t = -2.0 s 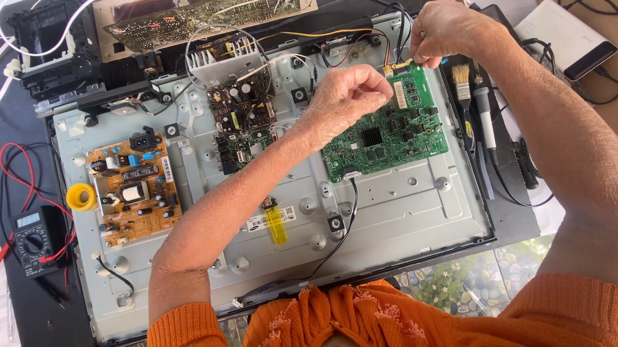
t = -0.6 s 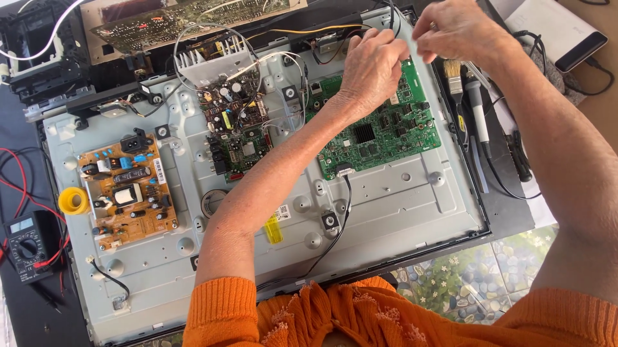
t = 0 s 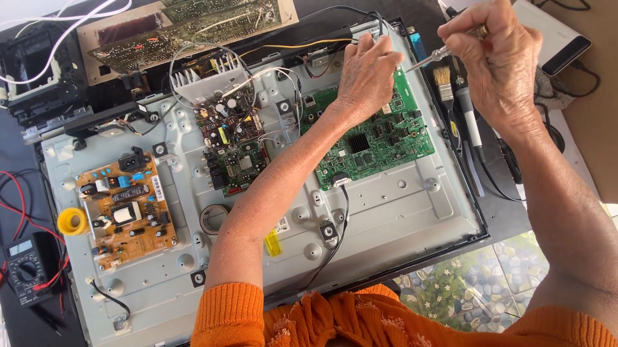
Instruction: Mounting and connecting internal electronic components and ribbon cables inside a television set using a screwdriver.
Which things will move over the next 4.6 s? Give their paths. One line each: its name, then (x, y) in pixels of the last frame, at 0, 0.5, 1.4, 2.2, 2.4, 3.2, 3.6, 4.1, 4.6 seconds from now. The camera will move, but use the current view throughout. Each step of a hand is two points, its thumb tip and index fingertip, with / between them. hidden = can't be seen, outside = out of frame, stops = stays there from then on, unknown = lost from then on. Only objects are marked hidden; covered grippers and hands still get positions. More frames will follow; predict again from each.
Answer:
clear-handled tester screwdriver: (441, 53) (432, 51) (433, 51) (431, 49) (429, 48) (421, 40) stops
left hand: (391, 70)/(397, 66) (393, 68)/(399, 62) (394, 65)/(398, 65) (398, 64)/(392, 70) (399, 63)/(392, 69) (398, 59)/(390, 73) (395, 62)/(391, 76) (389, 55)/(392, 73) (386, 58)/(397, 71)
right hand: (451, 27)/(454, 29) (448, 30)/(449, 31) (443, 29)/(448, 31) (442, 30)/(442, 32) (437, 28)/(439, 30) (419, 29)/(426, 18) (433, 26)/(436, 22) stops

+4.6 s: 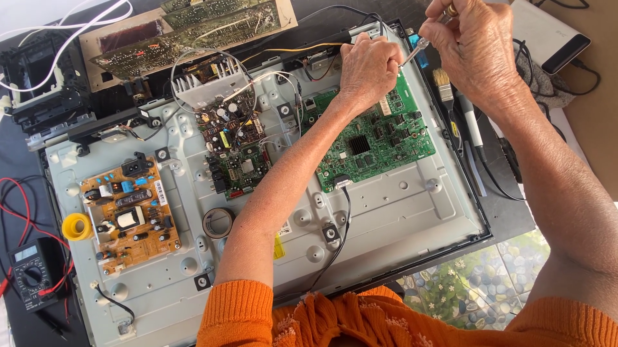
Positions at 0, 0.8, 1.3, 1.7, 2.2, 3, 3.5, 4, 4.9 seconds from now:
clear-handled tester screwdriver: (425, 42) (417, 43) (413, 43) (411, 44) (412, 47) (424, 45) (426, 45) (447, 12) (423, 59)
right hand: (428, 26)/(433, 22) (418, 30)/(422, 20) (416, 29)/(420, 20) (416, 32)/(418, 20) (418, 34)/(418, 24) (428, 31)/(431, 28) (438, 25)/(437, 22) (470, 13)/(456, 24) (402, 66)/(401, 66)

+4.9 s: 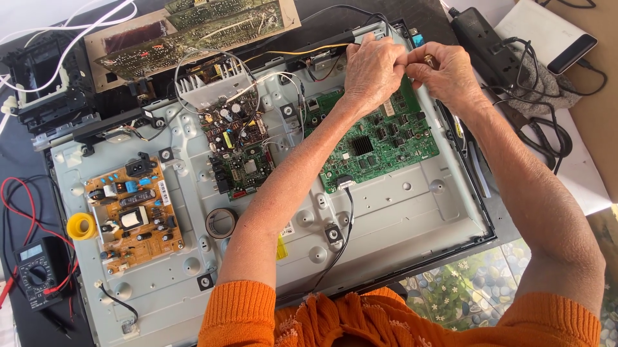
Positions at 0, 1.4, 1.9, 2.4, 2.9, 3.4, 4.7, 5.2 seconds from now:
clear-handled tester screwdriver: (427, 60) (425, 58) (426, 56) (419, 56) (405, 43) (413, 44) (457, 68) (460, 44)
thin black cable with connector: (388, 26) (388, 25) (387, 25) (386, 19) (380, 14) (381, 16) (385, 19) (388, 24)
left hand: (392, 66)/(396, 76) (385, 65)/(396, 71) (385, 62)/(396, 71) (378, 61)/(392, 52) (385, 49)/(390, 39) (384, 55)/(393, 45) (387, 63)/(396, 54) (397, 62)/(394, 75)
right hand: (405, 67)/(404, 66) (401, 68)/(404, 69) (410, 66)/(405, 67) (408, 65)/(403, 65) (407, 62)/(411, 71) (403, 65)/(403, 66) (404, 63)/(406, 66) (455, 10)/(444, 15)

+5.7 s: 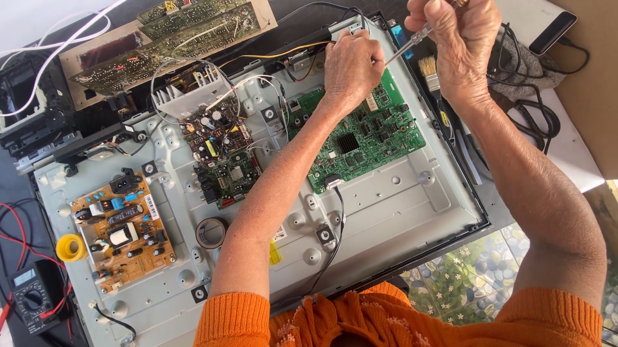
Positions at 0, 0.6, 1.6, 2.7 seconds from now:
clear-handled tester screwdriver: (421, 35) (409, 33) (398, 26) (393, 24)
right hand: (433, 1)/outside (416, 0)/(416, 2) (395, 34)/(393, 19) (394, 32)/(393, 9)

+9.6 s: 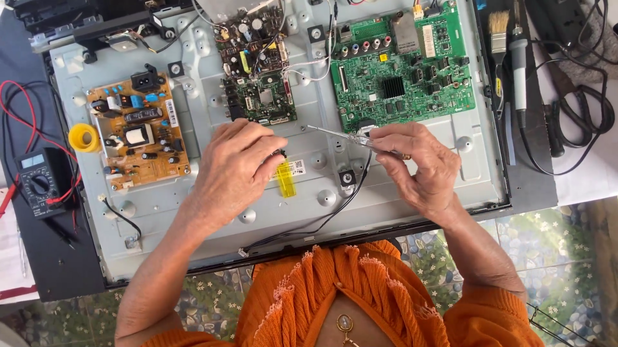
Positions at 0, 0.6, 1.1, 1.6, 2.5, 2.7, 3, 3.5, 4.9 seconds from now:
clear-handled tester screwdriver: (359, 140) (342, 125) (363, 125) (377, 115) (383, 1) outside (347, 2) (340, 25) hidden
white wires with black-taped joint: (334, 12) (334, 12) (334, 12) (334, 12) (334, 12) (334, 12) (332, 4) outside (307, 31)
left hand: (282, 155)/(282, 143) (280, 196)/(275, 193) (285, 121)/(288, 142) (292, 120)/(290, 133) (302, 112)/(299, 106) (278, 97)/(282, 96) (261, 80)/(262, 86) (312, 51)/(316, 47) (280, 58)/(289, 59)
right hand: (377, 155)/(378, 143) (357, 132)/(358, 128) (379, 132)/(388, 129) (397, 124)/(409, 121) (366, 4)/outside (316, 9)/outside outside/(329, 7) (279, 4)/(289, 7) (320, 32)/(319, 27)

